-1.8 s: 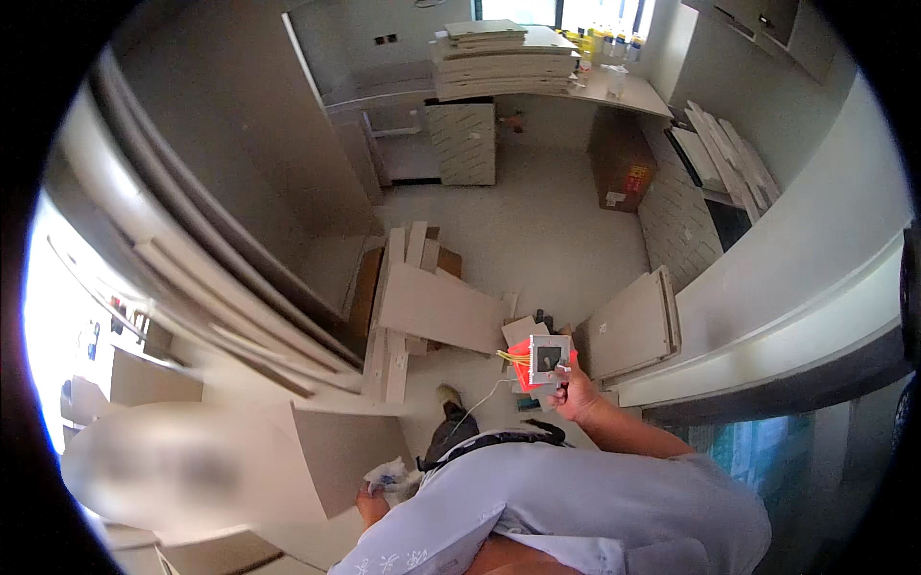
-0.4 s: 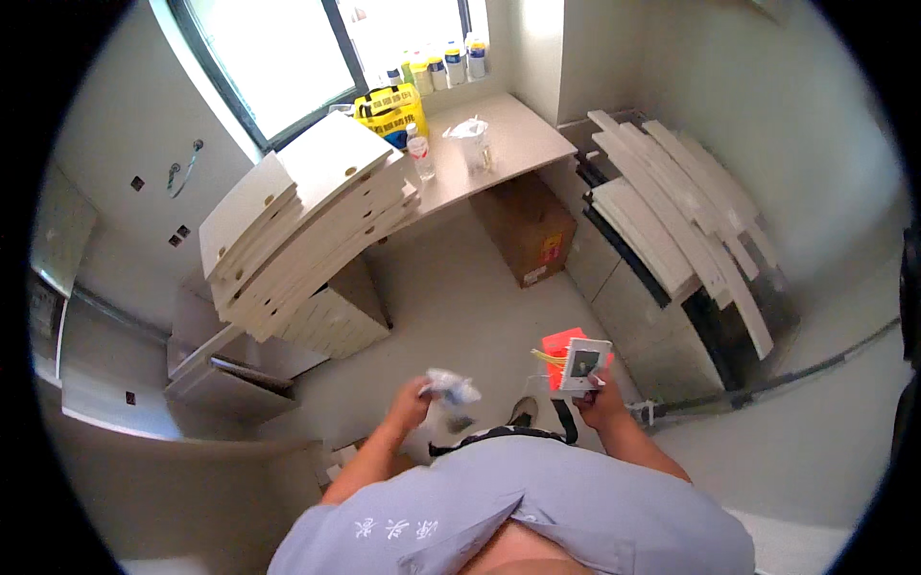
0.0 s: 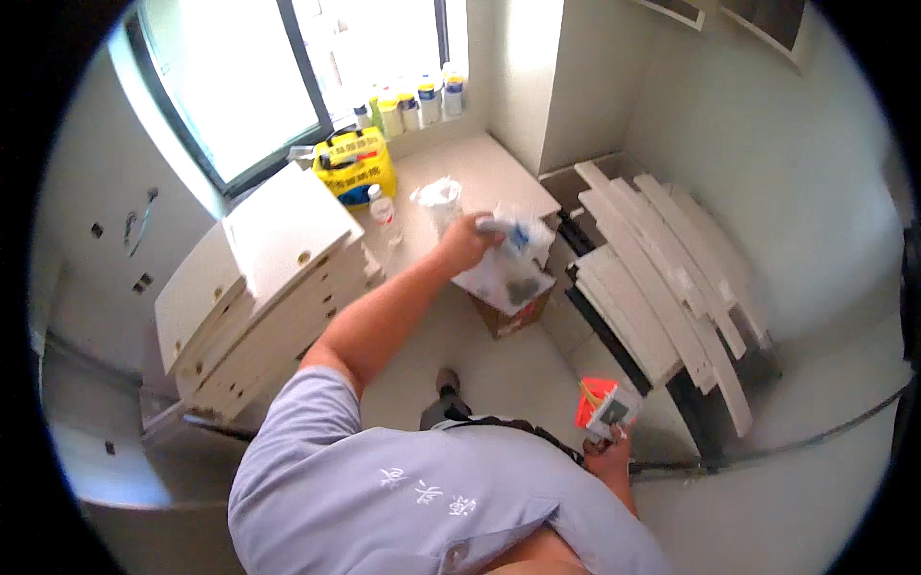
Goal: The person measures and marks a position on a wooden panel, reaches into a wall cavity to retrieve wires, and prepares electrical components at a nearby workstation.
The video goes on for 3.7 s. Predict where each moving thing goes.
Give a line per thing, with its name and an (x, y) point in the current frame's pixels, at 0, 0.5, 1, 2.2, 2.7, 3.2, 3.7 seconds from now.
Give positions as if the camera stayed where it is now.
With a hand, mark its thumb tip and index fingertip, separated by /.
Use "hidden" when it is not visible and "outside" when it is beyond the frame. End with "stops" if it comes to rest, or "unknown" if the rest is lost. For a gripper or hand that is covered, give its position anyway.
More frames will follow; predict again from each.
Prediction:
clear plastic bag of parts: (515, 259) (490, 161) (468, 196) (458, 171) (458, 171) (458, 171) hidden
stack of white and red switch plates with wires: (606, 408) (587, 338) (539, 251) (503, 200) stops
small dark screwdriver bit: hidden hidden hidden hidden hidden (555, 425) outside
left hand: (498, 238)/(498, 226) (481, 139)/(477, 138) (443, 170)/(437, 180) (413, 178)/(412, 179) (424, 190)/(420, 184) (520, 262)/(527, 257) (512, 436)/(513, 436)
right hand: (617, 421)/(613, 421) (604, 374)/(593, 378) (560, 272)/(560, 275) (535, 311)/(532, 318) (551, 354)/(548, 358) (567, 428)/(570, 412) outside

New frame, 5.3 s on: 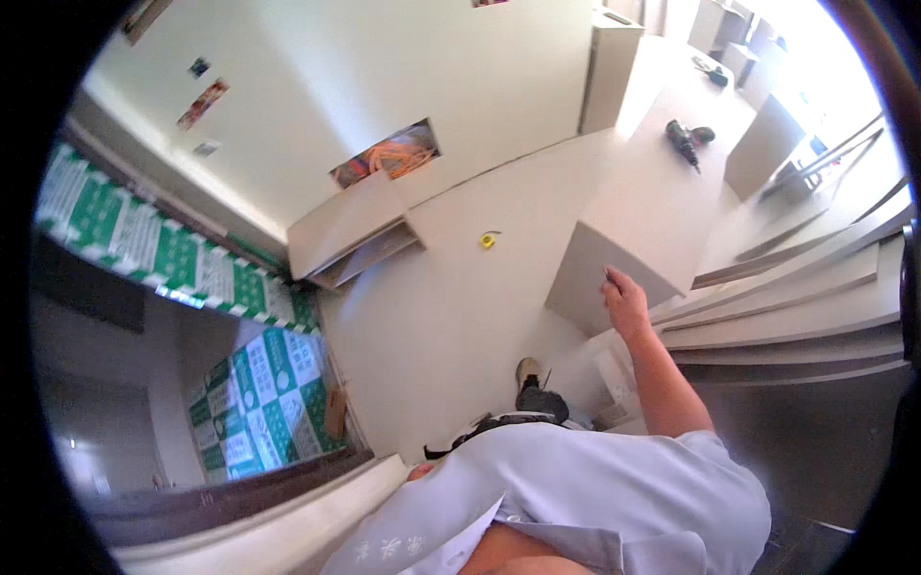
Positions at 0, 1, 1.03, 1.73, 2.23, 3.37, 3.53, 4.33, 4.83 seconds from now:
long beige cabinet: (655, 194) (655, 194) (655, 194) (655, 194) (655, 194) (696, 124) (696, 120) (704, 83) (700, 70)
small dark screwdriver bit: (604, 270) hidden hidden (615, 120) hidden (604, 16) stops
left hand: (436, 461)/(437, 461) (374, 198)/(373, 202) (378, 183)/(378, 188) (586, 75)/(589, 79) (634, 43)/(632, 46) (630, 36)/(628, 40) (666, 58)/(663, 63) (693, 84)/(684, 89) (696, 90)/(688, 93)
right hand: (611, 286)/(608, 273) (653, 222)/(657, 228) (652, 220)/(656, 226) (617, 72)/(619, 74) (649, 61)/(657, 64) (737, 137)/(732, 152) (738, 136)/(733, 152) (734, 140)/(728, 157) (732, 149)/(726, 165)

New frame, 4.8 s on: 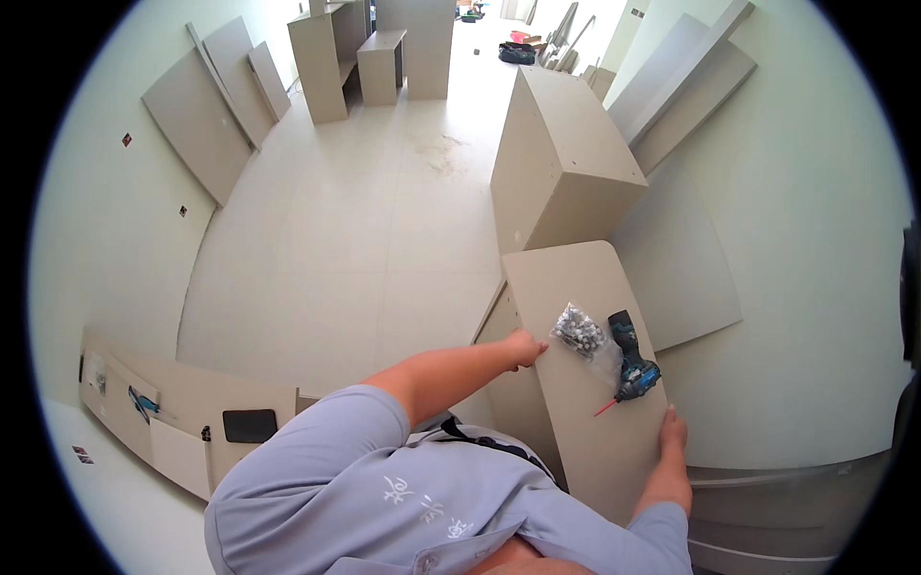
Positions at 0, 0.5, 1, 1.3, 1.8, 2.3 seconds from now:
long beige cabinet: (597, 381) (592, 375) (576, 337) (550, 197) stops
left hand: (548, 346)/(530, 355) (539, 345)/(519, 351) (477, 327)/(472, 336) (426, 219)/(425, 222) (329, 184)/(325, 188) (389, 102)/(387, 106)
right hand: (672, 405)/(668, 420) (666, 408)/(663, 422) (677, 429)/(680, 444) (674, 329)/(679, 337) (487, 88)/(488, 89) (460, 141)/(463, 147)

